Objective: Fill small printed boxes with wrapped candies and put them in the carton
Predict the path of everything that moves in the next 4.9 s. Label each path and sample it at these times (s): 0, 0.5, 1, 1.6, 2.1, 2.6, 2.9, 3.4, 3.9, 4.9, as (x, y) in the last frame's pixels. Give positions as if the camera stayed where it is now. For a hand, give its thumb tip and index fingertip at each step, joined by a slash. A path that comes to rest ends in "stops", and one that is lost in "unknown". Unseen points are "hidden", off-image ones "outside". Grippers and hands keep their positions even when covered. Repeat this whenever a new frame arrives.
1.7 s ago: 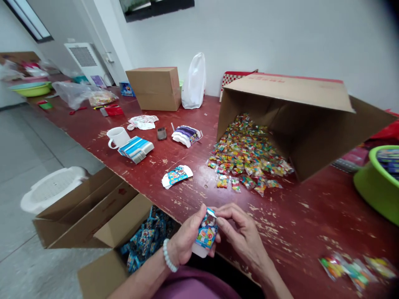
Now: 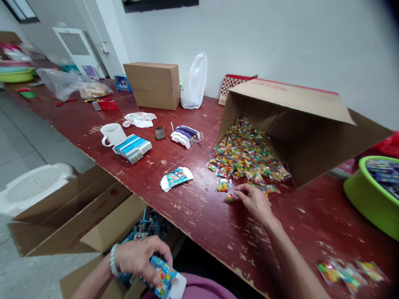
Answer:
small blue printed box: (165, 278) (200, 236) (198, 235) (199, 237) (198, 238) (196, 234) (193, 229) hidden hidden hidden
small blue printed box: (176, 178) (176, 178) (176, 178) (176, 178) (176, 178) (176, 178) (176, 178) (176, 178) (179, 175) (203, 228)
wrapped colorful candy: (231, 198) (216, 229) hidden hidden hidden hidden hidden hidden hidden hidden
left hand: (164, 283)/(171, 266) (207, 243)/(209, 229) (199, 208)/(211, 221) (200, 212)/(207, 213) (199, 210)/(212, 210) (200, 208)/(209, 205) (195, 203)/(202, 201) (150, 208)/(150, 200) (181, 183)/(176, 172) (207, 231)/(217, 233)
right hand: (236, 190)/(235, 192) (220, 220)/(217, 224) (219, 219)/(217, 220) (208, 221)/(208, 219) (206, 221)/(205, 225) (200, 239)/(199, 219) (198, 240)/(193, 206) (200, 217)/(201, 200) (206, 214)/(203, 203) (215, 209)/(208, 209)

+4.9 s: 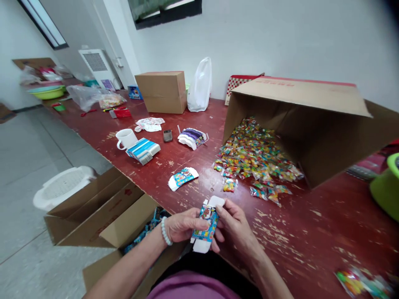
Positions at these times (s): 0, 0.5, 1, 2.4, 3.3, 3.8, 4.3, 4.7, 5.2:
small blue printed box: (206, 224) (197, 224) (201, 212) (201, 236) (200, 231) (196, 211) (197, 204) (211, 233) (210, 229)
wrapped colorful candy: (229, 185) (229, 185) (229, 185) (229, 185) (229, 185) (227, 190) (214, 215) (220, 209) (219, 212)
left hand: (209, 226)/(220, 230) (209, 232)/(215, 231) (212, 223)/(211, 218) (202, 204)/(216, 208) (202, 200)/(218, 205) (204, 207)/(201, 196) (196, 197)/(190, 187) (213, 240)/(217, 223) (216, 236)/(217, 217)

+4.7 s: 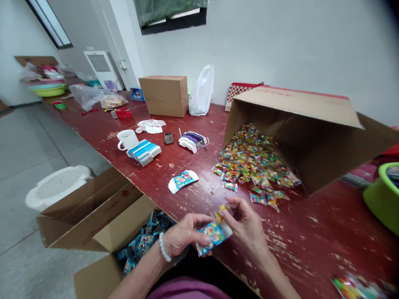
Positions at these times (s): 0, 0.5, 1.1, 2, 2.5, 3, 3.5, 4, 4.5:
left hand: (213, 243)/(217, 226) (217, 240)/(217, 220) (220, 242)/(224, 225) (208, 204)/(220, 215) (211, 211)/(215, 212) (210, 211)/(219, 212) (211, 208)/(224, 213) (213, 213)/(223, 218) (213, 217)/(221, 216)
right hand: (221, 211)/(225, 202) (226, 217)/(223, 212) (227, 211)/(226, 209) (228, 218)/(227, 212) (217, 219)/(218, 213) (217, 222)/(216, 225) (216, 220)/(217, 225) (214, 220)/(215, 226) (217, 222)/(217, 231)

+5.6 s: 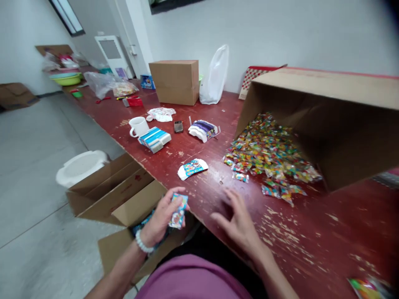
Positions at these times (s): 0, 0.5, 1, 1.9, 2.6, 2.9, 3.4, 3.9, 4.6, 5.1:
small blue printed box: (193, 168) (193, 168) (195, 168) (216, 199) (219, 233) (221, 224) (221, 225) (222, 230) (226, 234) (226, 235)
left hand: (183, 196)/(185, 191) (143, 206)/(139, 195) (196, 176)/(190, 164) (216, 212)/(209, 189) (225, 238)/(237, 244) (232, 234)/(239, 236) (228, 222)/(238, 226) (234, 234)/(235, 239) (240, 255)/(240, 246) (238, 264)/(240, 246)
right hand: (216, 215)/(223, 191) (236, 205)/(237, 195) (236, 206)/(233, 199) (232, 197)/(230, 189) (229, 211)/(226, 194) (223, 217)/(218, 206) (231, 220)/(228, 209) (236, 224)/(232, 223) (238, 233)/(240, 240) (237, 235)/(240, 244)

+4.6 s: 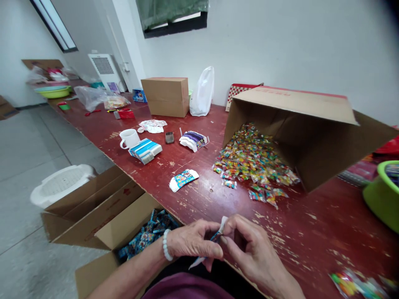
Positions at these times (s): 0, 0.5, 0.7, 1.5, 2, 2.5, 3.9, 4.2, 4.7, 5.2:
small blue printed box: (213, 238) (213, 240) (214, 239) (215, 243) (213, 234) (218, 228) (220, 224) (221, 225) (222, 226) (217, 237)
left hand: (226, 258)/(228, 250) (224, 267)/(228, 250) (226, 267)/(229, 249) (229, 275)/(232, 250) (230, 252)/(226, 238) (231, 246)/(229, 241) (225, 230)/(218, 201) (227, 230)/(221, 199) (226, 230)/(221, 201) (223, 228)/(223, 212)
right hand: (226, 238)/(227, 244) (225, 240)/(227, 248) (224, 240)/(226, 249) (224, 257)/(220, 256) (225, 235)/(222, 225) (222, 228)/(221, 219) (229, 216)/(229, 208) (230, 216)/(231, 206) (230, 217)/(235, 208) (225, 223)/(224, 221)

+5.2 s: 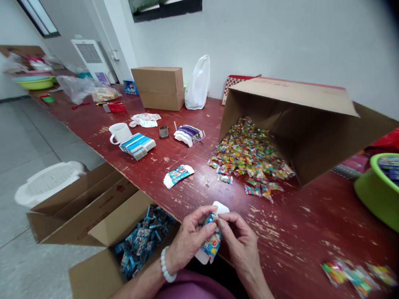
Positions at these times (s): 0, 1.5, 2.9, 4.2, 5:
small blue printed box: (211, 235) (212, 238) (207, 243) (200, 216) (217, 246)
wrapped colorful candy: (267, 194) (267, 194) (267, 194) (264, 198) (224, 225)
left hand: (218, 227)/(218, 209) (215, 219)/(217, 220) (209, 212)/(227, 216) (203, 208)/(198, 197) (224, 255)/(229, 233)
right hand: (220, 220)/(219, 219) (221, 220)/(221, 221) (218, 223)/(216, 228) (274, 200)/(269, 201) (229, 219)/(227, 218)

